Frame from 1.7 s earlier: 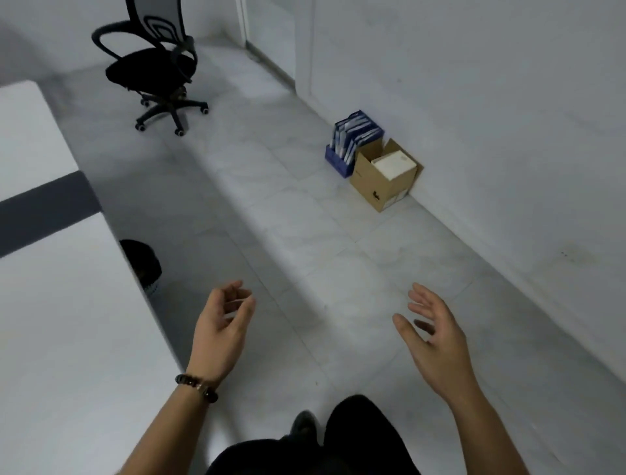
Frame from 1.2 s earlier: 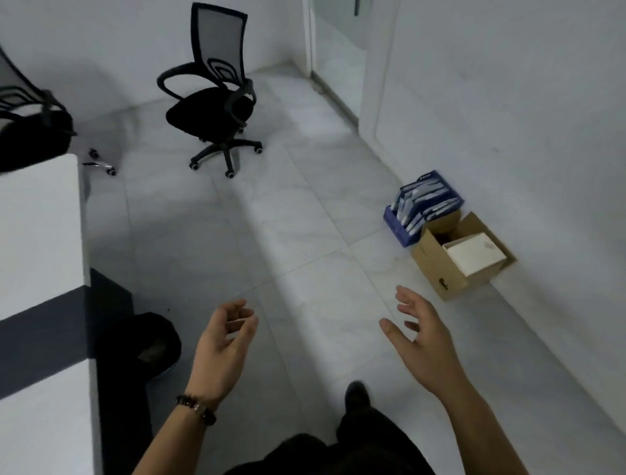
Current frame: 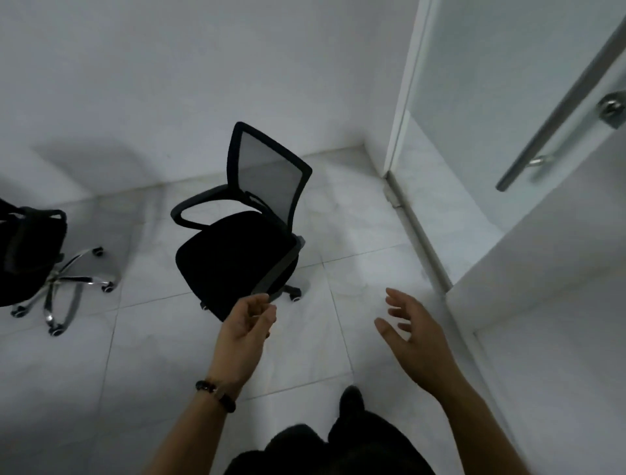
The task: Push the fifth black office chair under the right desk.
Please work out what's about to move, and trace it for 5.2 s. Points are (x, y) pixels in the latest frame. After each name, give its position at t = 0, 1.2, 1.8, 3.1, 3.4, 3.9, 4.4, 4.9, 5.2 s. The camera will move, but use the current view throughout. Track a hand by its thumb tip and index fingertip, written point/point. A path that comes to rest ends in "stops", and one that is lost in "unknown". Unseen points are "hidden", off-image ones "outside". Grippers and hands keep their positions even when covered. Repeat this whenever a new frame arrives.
black mesh office chair with black base: (246, 235) (246, 235) (252, 239) (117, 291) (94, 314) (33, 395) outside outside outside
left hand: (270, 309)/(270, 298) (262, 125)/(255, 129) (289, 149)/(289, 169) (125, 215)/(126, 230) (88, 228)/(91, 249) outside/(7, 344) outside outside outside
right hand: (378, 321)/(384, 290) (267, 108)/(256, 111) (270, 137)/(256, 147) (103, 191)/(100, 198) (65, 210)/(66, 218) outside outside outside outside

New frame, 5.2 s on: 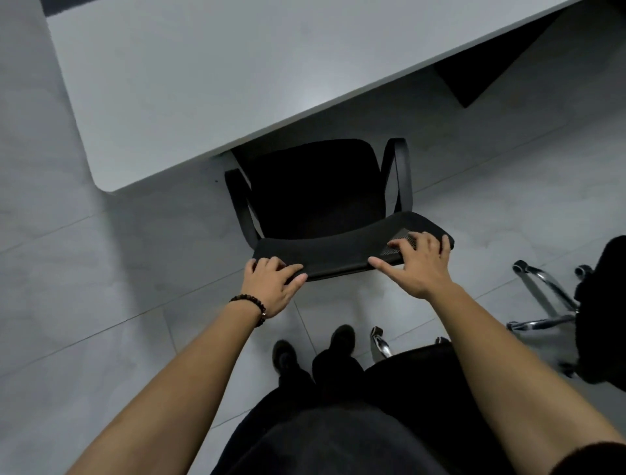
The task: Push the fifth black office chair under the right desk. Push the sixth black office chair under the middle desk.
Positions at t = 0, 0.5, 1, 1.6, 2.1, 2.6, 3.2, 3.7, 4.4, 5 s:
black mesh office chair with black base: (325, 211) (333, 197) (330, 201) (331, 198) (324, 201) stops
black mesh office chair with chrome base: (430, 397) (430, 397) (430, 397) (430, 397) (430, 397) (430, 397) (430, 397) (430, 397) (428, 404) (437, 383)
left hand: (302, 274)/(299, 265) (335, 258)/(323, 244) (338, 261)/(324, 248) (337, 255)/(322, 247) (308, 275)/(295, 253) (212, 350)/(227, 315) outside outside outside outside
right hand: (375, 258)/(390, 246) (397, 225)/(409, 211) (394, 232)/(406, 221) (395, 227)/(406, 217) (393, 249)/(413, 230) outside/(372, 474) outside outside outside outside

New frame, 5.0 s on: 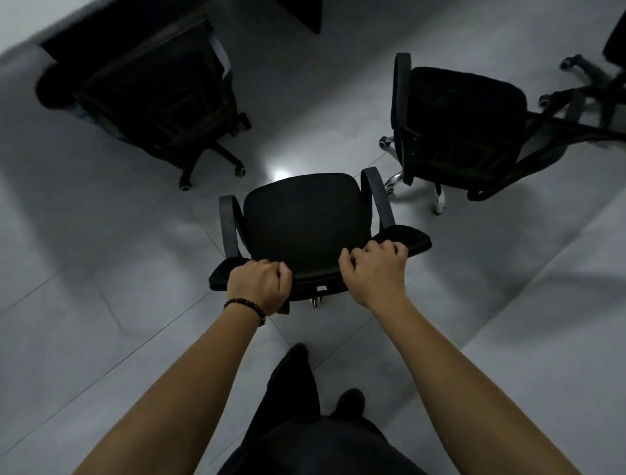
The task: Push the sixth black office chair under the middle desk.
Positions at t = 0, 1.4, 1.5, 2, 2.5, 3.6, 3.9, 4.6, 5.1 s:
black mesh office chair with chrome base: (311, 233) (349, 102) (349, 95) (342, 50) (326, 24) (305, 16) (305, 19) (308, 27) (308, 27)
left hand: (283, 263)/(273, 288) (358, 45)/(346, 70) (360, 33)/(350, 56) outside outside outside outside outside outside
right hand: (347, 249)/(359, 268) (405, 34)/(409, 67) (404, 26)/(408, 54) outside outside outside outside outside outside

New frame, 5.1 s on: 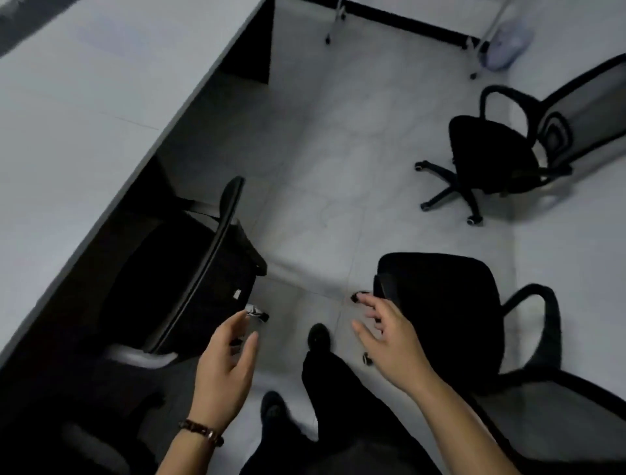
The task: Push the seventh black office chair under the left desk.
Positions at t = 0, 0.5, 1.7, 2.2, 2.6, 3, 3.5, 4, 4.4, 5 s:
black mesh office chair with chrome base: (460, 328) (460, 328) (469, 335) (448, 265) (432, 208) (405, 178) (376, 163) (318, 155) (287, 159) (252, 147)
left hand: (257, 337)/(252, 311) (466, 405)/(463, 377) (570, 413)/(543, 417) (542, 300)/(520, 308) (526, 212)/(507, 221) (495, 169)/(474, 179) (460, 136)/(439, 148) (400, 113)/(386, 129) (360, 122)/(347, 126) (307, 110)/(295, 110)
right hand: (353, 320)/(356, 294) outside/(617, 460) outside/(616, 398) (590, 287)/(572, 283) (557, 191)/(540, 191) (518, 149)/(505, 152) (476, 112)/(464, 120) (401, 86)/(393, 92) (365, 85)/(360, 93) (321, 66)/(317, 77)

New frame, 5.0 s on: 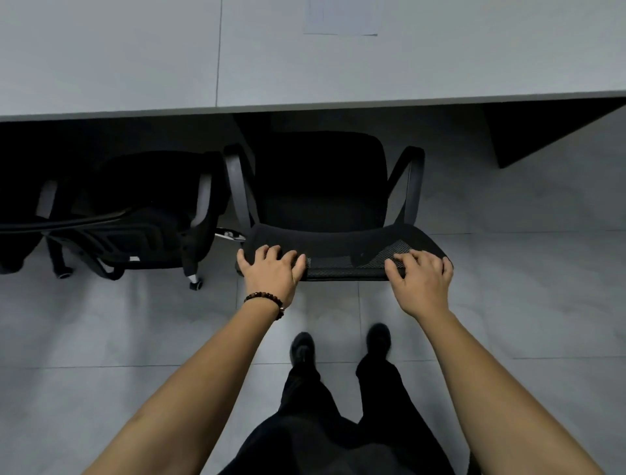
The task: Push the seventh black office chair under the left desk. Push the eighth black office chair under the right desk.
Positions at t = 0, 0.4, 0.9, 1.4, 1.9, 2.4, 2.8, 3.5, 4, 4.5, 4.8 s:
left hand: (295, 267)/(295, 249) (311, 242)/(305, 239) (309, 253)/(303, 250) (306, 260)/(303, 253) (300, 270)/(295, 258) (313, 373)/(319, 347) outside outside outside outside outside
right hand: (393, 261)/(399, 259) (404, 242)/(408, 238) (405, 247)/(408, 241) (405, 259)/(410, 254) (406, 269)/(412, 254) outside outside outside unknown

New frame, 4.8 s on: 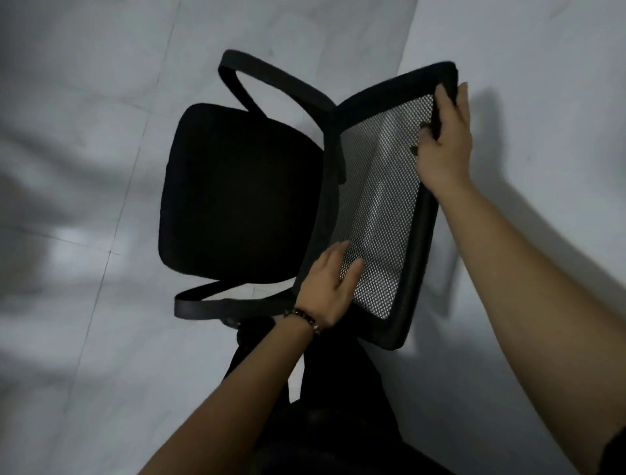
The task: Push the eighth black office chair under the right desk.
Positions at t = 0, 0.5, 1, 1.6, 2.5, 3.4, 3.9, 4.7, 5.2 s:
black mesh office chair with black base: (298, 201) (182, 172) (82, 129) outside outside outside outside outside outside
left hand: (361, 259)/(348, 239) (123, 284)/(134, 261) outside outside outside outside outside outside outside
right hand: (428, 131)/(440, 89) (208, 186)/(239, 146) outside/(42, 111) outside outside outside outside outside outside

